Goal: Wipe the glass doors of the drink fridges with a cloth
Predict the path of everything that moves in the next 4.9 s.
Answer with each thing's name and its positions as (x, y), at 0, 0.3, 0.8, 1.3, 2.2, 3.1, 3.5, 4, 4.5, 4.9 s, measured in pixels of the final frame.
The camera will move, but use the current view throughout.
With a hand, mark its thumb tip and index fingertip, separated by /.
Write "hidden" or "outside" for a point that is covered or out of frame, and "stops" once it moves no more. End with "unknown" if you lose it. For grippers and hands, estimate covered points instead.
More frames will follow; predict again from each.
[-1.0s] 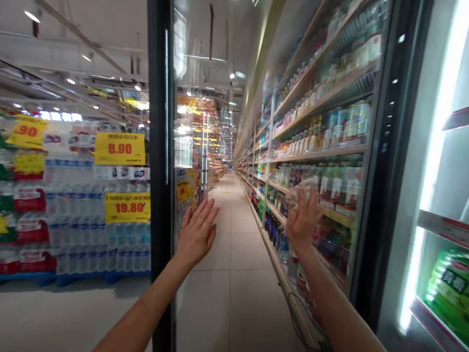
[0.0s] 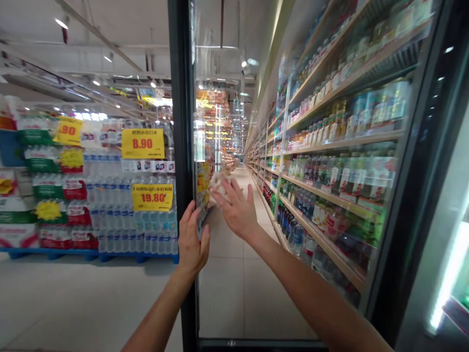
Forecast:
crumpled whitish cleaning cloth: (220, 187) (261, 195) (294, 202) (304, 213) (292, 227) (298, 242) (310, 241) (287, 241) (267, 245) (246, 248)
left hand: (207, 227)/(201, 208) (218, 229)/(215, 210) (239, 234)/(237, 215) (239, 234)/(239, 217) (240, 237)/(239, 219) (242, 246)/(240, 228) unknown
right hand: (224, 211)/(214, 197) (260, 219)/(253, 204) (286, 218)/(287, 201) (306, 225)/(306, 207) (297, 240)/(293, 224) (298, 256)/(295, 239) (304, 254)/(305, 237) (290, 257)/(285, 239) (270, 255)/(262, 241) (253, 255)/(242, 246)

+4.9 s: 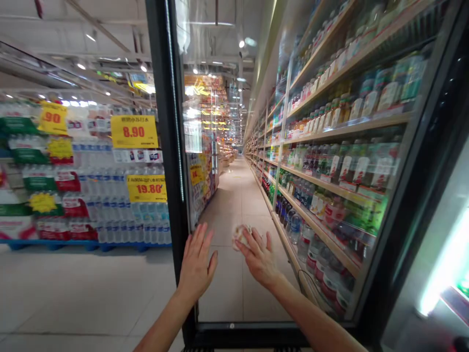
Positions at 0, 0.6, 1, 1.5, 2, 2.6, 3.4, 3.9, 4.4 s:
crumpled whitish cleaning cloth: (243, 238) (209, 202) (239, 211) (276, 201) (292, 220) (316, 236) (380, 235) (315, 224) (269, 221)
left hand: (212, 251)/(213, 230) (202, 249)/(195, 229) (213, 245)/(209, 226) (234, 238)/(235, 218) (254, 241)/(258, 223) (262, 243)/(267, 226) (269, 239)/(276, 221) (255, 244)/(261, 227) (242, 244)/(244, 225)
right hand: (250, 244)/(238, 235) (210, 227)/(202, 213) (240, 229)/(232, 217) (270, 223)/(268, 207) (287, 237)/(289, 221) (307, 241)/(311, 225) (363, 238)/(380, 227) (308, 237)/(312, 220) (274, 235)/(270, 219)

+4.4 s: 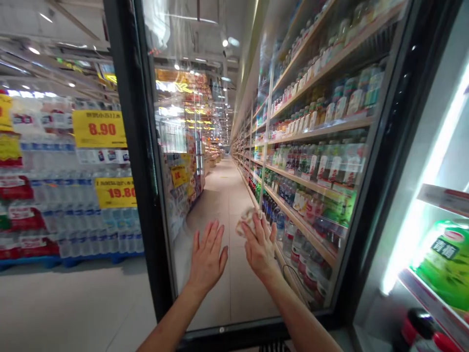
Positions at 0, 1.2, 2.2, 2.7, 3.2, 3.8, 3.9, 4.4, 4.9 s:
crumpled whitish cleaning cloth: (251, 222) (278, 194) (242, 209) (243, 193) (205, 230) (183, 245) (201, 209) (212, 230) (224, 227)
right hand: (256, 236)/(251, 219) (267, 210)/(271, 192) (246, 221)/(239, 206) (247, 207)/(238, 192) (209, 247)/(198, 237) (189, 257)/(178, 249) (200, 238)/(190, 225) (217, 249)/(213, 236) (254, 216)/(252, 200)

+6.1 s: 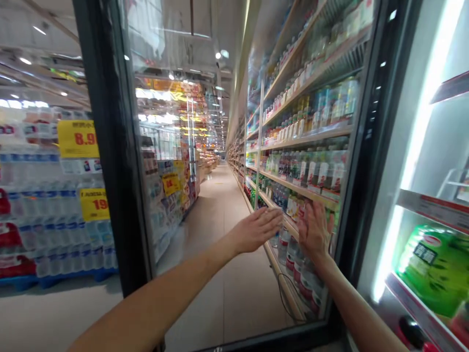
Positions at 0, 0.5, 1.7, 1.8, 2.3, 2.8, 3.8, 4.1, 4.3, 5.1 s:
crumpled whitish cleaning cloth: (273, 218) (297, 191) (300, 164) (298, 182) (259, 176) (198, 147) (237, 171) (230, 143) (236, 157) (240, 180)
left hand: (271, 229)/(283, 221) (297, 208)/(307, 198) (303, 188)/(313, 178) (298, 197)/(308, 189) (252, 186)/(267, 177) (209, 162)/(214, 145) (231, 180)/(243, 166) (231, 162)/(239, 145) (235, 171)/(248, 157) (234, 196)/(248, 184)
right hand: (301, 220)/(307, 203) (329, 219)/(339, 202) (332, 211)/(341, 193) (324, 208)/(333, 189) (280, 180)/(287, 160) (271, 181)/(277, 161) stops

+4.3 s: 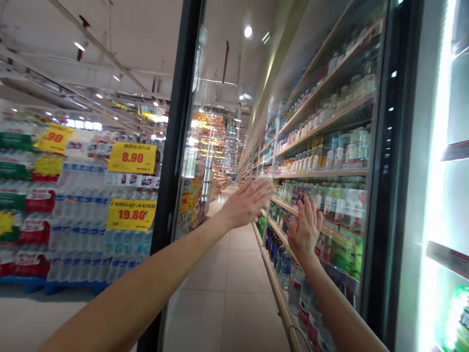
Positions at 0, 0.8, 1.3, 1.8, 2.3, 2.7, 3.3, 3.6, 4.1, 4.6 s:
crumpled whitish cleaning cloth: (262, 192) (264, 212) (221, 179) (225, 211) (245, 220) (269, 226) (274, 190) (268, 192) (348, 209) (365, 216)
left hand: (261, 204)/(273, 192) (258, 226)/(272, 216) (228, 198)/(236, 183) (223, 227)/(234, 215) (237, 227)/(251, 218) (259, 230)/(273, 223) (273, 200)/(280, 181) (253, 220)/(256, 196) unknown
right hand: (294, 216)/(299, 199) (294, 217)/(299, 200) (294, 217)/(299, 200) (294, 217)/(298, 201) (293, 217)/(298, 201) (295, 217)/(299, 200) (290, 220)/(294, 202) (256, 211)/(259, 191) (329, 210)/(333, 199) (344, 215)/(352, 203)

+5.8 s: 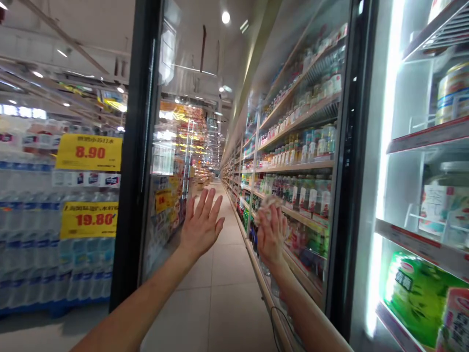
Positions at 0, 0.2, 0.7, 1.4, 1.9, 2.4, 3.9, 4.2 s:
crumpled whitish cleaning cloth: (269, 210) (297, 213) (292, 218) (307, 222) (294, 223) (282, 219) (255, 234) (280, 227)
left hand: (222, 217)/(223, 196) (222, 222)/(223, 201) (223, 227)/(225, 209) (224, 229)/(226, 209) (224, 231)/(225, 211) (223, 241)/(226, 221) (221, 249)/(224, 231) (221, 250)/(225, 231)
right hand: (264, 227)/(262, 211) (287, 226)/(288, 211) (284, 234)/(285, 218) (294, 231)/(302, 217) (282, 235)/(288, 219) (271, 235)/(276, 218) (257, 252)/(252, 236) (268, 243)/(273, 226)

